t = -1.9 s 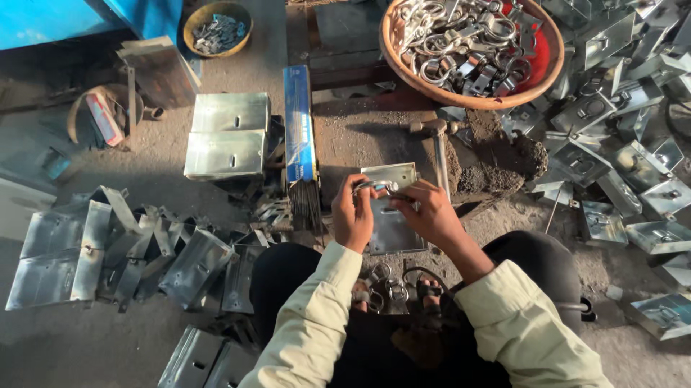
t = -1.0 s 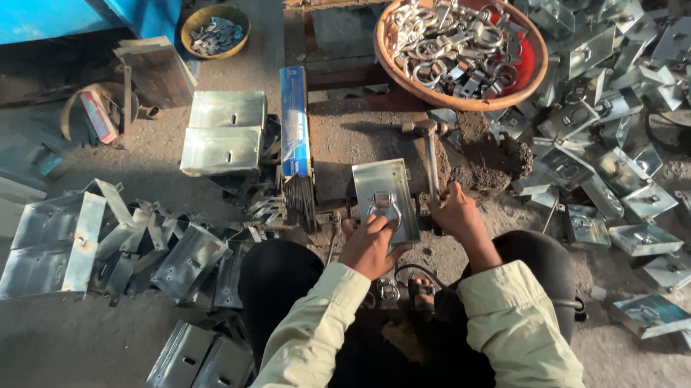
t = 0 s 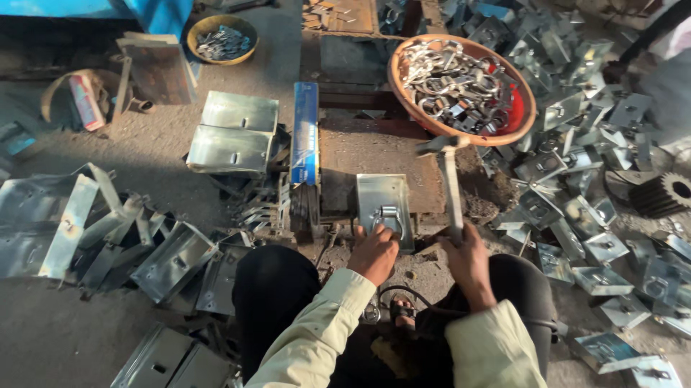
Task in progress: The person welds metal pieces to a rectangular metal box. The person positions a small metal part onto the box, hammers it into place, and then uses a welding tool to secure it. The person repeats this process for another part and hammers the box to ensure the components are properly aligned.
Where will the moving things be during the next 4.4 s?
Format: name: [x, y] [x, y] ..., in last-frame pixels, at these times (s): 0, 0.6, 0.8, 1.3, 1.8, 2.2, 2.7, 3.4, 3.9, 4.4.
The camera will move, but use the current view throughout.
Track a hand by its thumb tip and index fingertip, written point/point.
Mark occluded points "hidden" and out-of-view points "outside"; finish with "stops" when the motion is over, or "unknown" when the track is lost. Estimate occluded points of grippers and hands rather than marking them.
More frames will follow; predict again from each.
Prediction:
rectangular metal box: [383, 210] [385, 208] [384, 211] [382, 211] [382, 215] [369, 167] [364, 166] [363, 167] [363, 162] [371, 167]
metal-handled hammer: [450, 181] [519, 276] [557, 329] [517, 222] [438, 201] [438, 223] [410, 200] [429, 191] [428, 203] [428, 203]
left hand: [392, 252]/[394, 247] [398, 255]/[396, 239] [398, 255]/[396, 241] [398, 257]/[394, 237] [401, 255]/[390, 243] [369, 137]/[362, 145] [359, 130]/[352, 148] [359, 139]/[353, 143] [359, 189]/[355, 185] [375, 163]/[371, 148]
right hand: [440, 238]/[452, 231] [450, 325]/[447, 315] [445, 295]/[444, 288] [477, 263]/[465, 246] [438, 244]/[446, 218] [428, 251]/[443, 230] [417, 242]/[421, 227] [426, 216]/[431, 202] [522, 241]/[522, 233] [563, 336]/[547, 338]

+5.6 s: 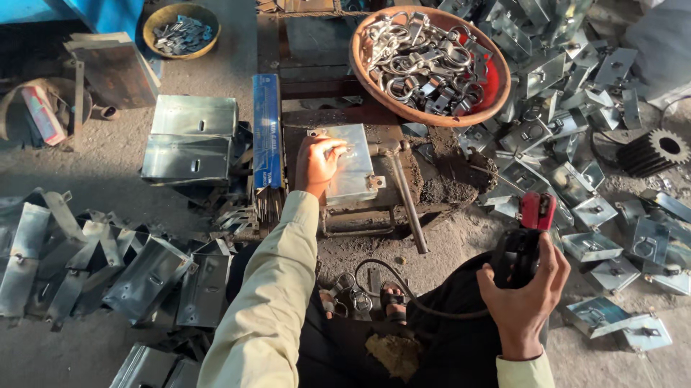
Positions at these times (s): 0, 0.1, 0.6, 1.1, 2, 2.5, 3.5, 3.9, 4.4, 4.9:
rectangular metal box: [345, 164] [345, 163] [342, 163] [344, 163] [345, 163] [345, 163] [344, 162] [344, 160] [343, 161] [345, 143]
red and black welding electrode holder: [527, 237] [531, 235] [545, 238] [498, 257] [477, 253] [475, 252] [602, 296] [544, 327] [553, 321] [553, 321]
left hand: [343, 148]/[342, 142] [343, 149]/[342, 143] [335, 148]/[338, 144] [336, 148]/[339, 143] [340, 149]/[343, 146] [334, 149]/[343, 144] [338, 149]/[340, 145] [359, 183]/[316, 168] [372, 192]/[315, 181] [365, 159]/[328, 162]
right hand: [490, 266]/[546, 235] [492, 266]/[548, 236] [497, 265]/[551, 241] [450, 283]/[507, 265] [435, 286]/[487, 261] [436, 284]/[486, 259] [624, 315]/[596, 292] [547, 325]/[525, 329] [561, 307]/[559, 303] [536, 294]/[538, 284]

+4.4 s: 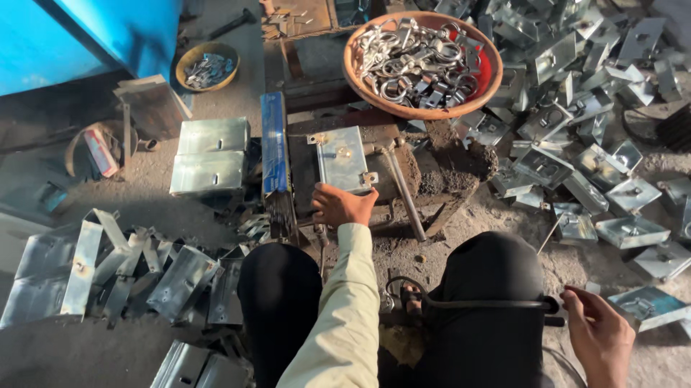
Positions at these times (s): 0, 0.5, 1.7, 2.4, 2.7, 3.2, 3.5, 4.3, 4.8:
rectangular metal box: [343, 162] [343, 143] [351, 192] [343, 153] stops
red and black welding electrode holder: [553, 311] [553, 311] [553, 311] [578, 244] [522, 173] [439, 200] [469, 209] [471, 207] [474, 202]
left hand: [372, 189]/[317, 182] [358, 157]/[327, 163] [311, 231]/[371, 222] [321, 186]/[299, 138] [315, 187]/[296, 147] [276, 184]/[257, 160] [252, 183]/[239, 167] [260, 181]/[248, 166] [263, 181]/[253, 166]
right hand: [572, 291]/[571, 288] [533, 276]/[535, 266] [620, 267]/[614, 262] [610, 246]/[594, 228] [501, 200]/[542, 176] [410, 229]/[458, 195] [437, 239]/[488, 205] [442, 237]/[490, 202] [450, 234]/[493, 197]

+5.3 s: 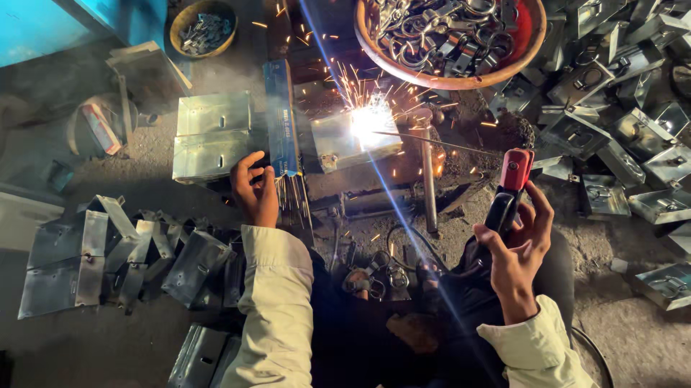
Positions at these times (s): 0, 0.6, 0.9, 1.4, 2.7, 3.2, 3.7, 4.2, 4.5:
rectangular metal box: [356, 138] [356, 138] [356, 138] [356, 138] [356, 138] [356, 138] [356, 138] [357, 141] [335, 139]
red and black welding electrode holder: [507, 194] [518, 215] [363, 297] [324, 275] [280, 268] [280, 267] [572, 221] [595, 303] [568, 298]
left hand: [270, 169]/[260, 154] [255, 172]/[245, 162] [243, 177]/[230, 168] [223, 189]/[212, 180] [198, 202]/[190, 192] [200, 203]/[192, 194] [284, 179]/[264, 153] [337, 181]/[306, 134] [324, 175]/[293, 141]
right hand: [478, 228]/[528, 185] [463, 269]/[542, 218] [357, 335]/[364, 301] [337, 314]/[307, 281] [312, 309]/[264, 271] [311, 310]/[264, 270] [535, 270]/[588, 233] [592, 301]/[579, 309] [601, 274]/[595, 272]

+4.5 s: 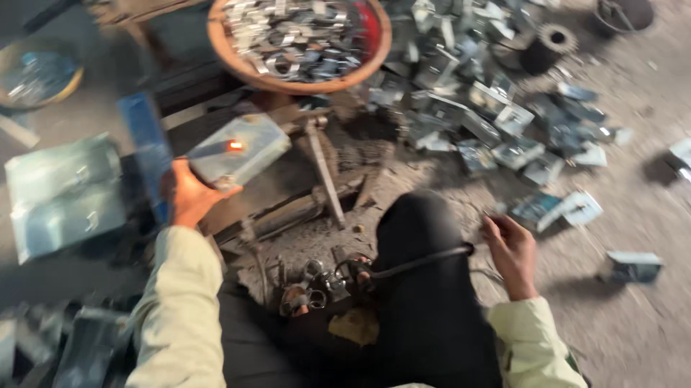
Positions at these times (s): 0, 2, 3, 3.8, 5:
rectangular metal box: [238, 153] hidden [498, 206] stops
rectangular metal box: hidden outside [255, 205] [254, 200] [241, 236]
metal ring latch: hidden hidden hidden [353, 57] [277, 175]
left hand: [235, 192]/[192, 163] outside [279, 202]/[259, 176] [302, 192]/[294, 176] [280, 194]/[275, 197]
right hand: [487, 223]/[483, 222] [416, 231]/[415, 223] [337, 179]/[335, 156] [341, 79]/[356, 47] [290, 185]/[278, 167]

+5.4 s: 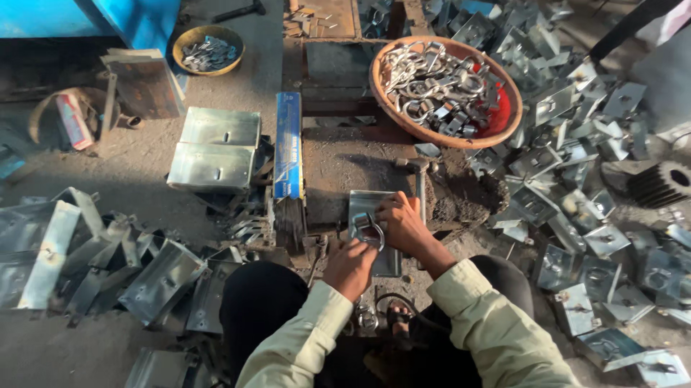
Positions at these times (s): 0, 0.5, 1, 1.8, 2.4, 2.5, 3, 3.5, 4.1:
metal-handled hammer: [421, 194] [421, 194] [449, 201] [424, 220] [429, 204] [424, 191] [413, 201] [419, 194] [420, 189]
rectangular metal box: [374, 232] [374, 224] [380, 218] [378, 181] [373, 182] [371, 169] [365, 175] [366, 179] [345, 169]
left hand: [372, 258]/[377, 251] [380, 268]/[384, 258] [387, 252]/[380, 240] [369, 145]/[365, 160] [369, 144]/[363, 156] [369, 143]/[361, 154] [364, 139]/[357, 144] [366, 146]/[358, 152] [341, 203]/[338, 209]
right hand: [376, 231]/[377, 222] [417, 220]/[435, 226] [443, 238]/[444, 234] [421, 245]/[430, 210] [425, 229]/[434, 195] [420, 225]/[428, 192] [415, 229]/[418, 198] [423, 215]/[425, 188] [523, 238]/[518, 221]

